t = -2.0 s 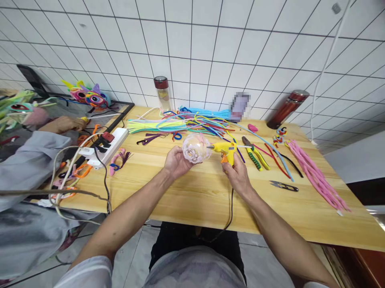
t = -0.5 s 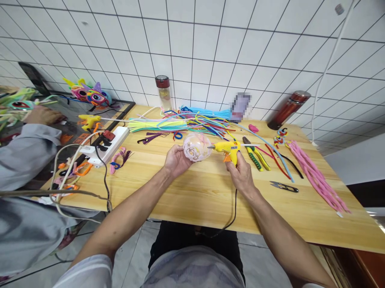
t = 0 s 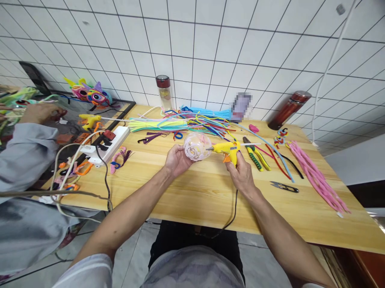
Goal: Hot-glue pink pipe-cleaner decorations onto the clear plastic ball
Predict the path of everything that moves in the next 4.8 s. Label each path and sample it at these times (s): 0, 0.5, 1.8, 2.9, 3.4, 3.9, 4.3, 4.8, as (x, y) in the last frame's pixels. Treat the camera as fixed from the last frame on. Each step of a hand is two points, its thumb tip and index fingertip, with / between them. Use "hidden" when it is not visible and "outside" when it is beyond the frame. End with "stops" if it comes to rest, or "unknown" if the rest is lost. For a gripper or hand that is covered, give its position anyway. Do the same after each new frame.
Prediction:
clear plastic ball with pink decorations: (198, 147) (196, 145) (199, 149) (202, 145) (200, 151) (195, 158) stops
yellow hot glue gun: (229, 150) (230, 147) (230, 146) (229, 147) (229, 147) (227, 150) (224, 151) (221, 152)
left hand: (185, 147)/(196, 139) (184, 144)/(193, 140) (191, 145)/(193, 147) (193, 142)/(196, 148) (190, 146)/(197, 144) (189, 140)/(185, 153) (190, 139)/(182, 154) (186, 138)/(187, 149)
right hand: (226, 160)/(229, 161) (225, 159)/(225, 157) (226, 160)/(226, 158) (226, 161)/(225, 158) (226, 161)/(225, 158) (223, 161)/(225, 163) (221, 163)/(224, 164) (219, 163)/(223, 166)

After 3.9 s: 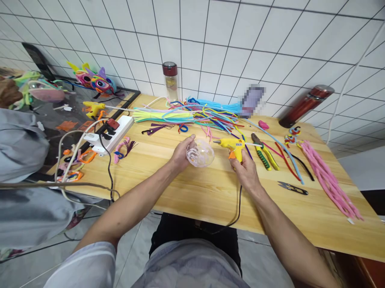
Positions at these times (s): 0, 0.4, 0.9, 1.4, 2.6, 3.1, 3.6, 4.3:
yellow hot glue gun: (235, 146) (231, 146) stops

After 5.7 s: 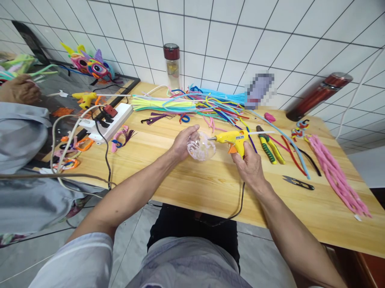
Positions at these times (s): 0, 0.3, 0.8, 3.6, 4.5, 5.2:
left hand: (199, 123)/(188, 137) (200, 123)/(187, 137) (200, 123)/(188, 137) (197, 124)/(193, 133) stops

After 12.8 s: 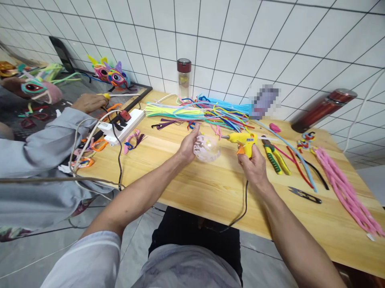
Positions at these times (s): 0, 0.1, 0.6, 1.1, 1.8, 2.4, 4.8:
yellow hot glue gun: (244, 140) (243, 141) (235, 143) stops

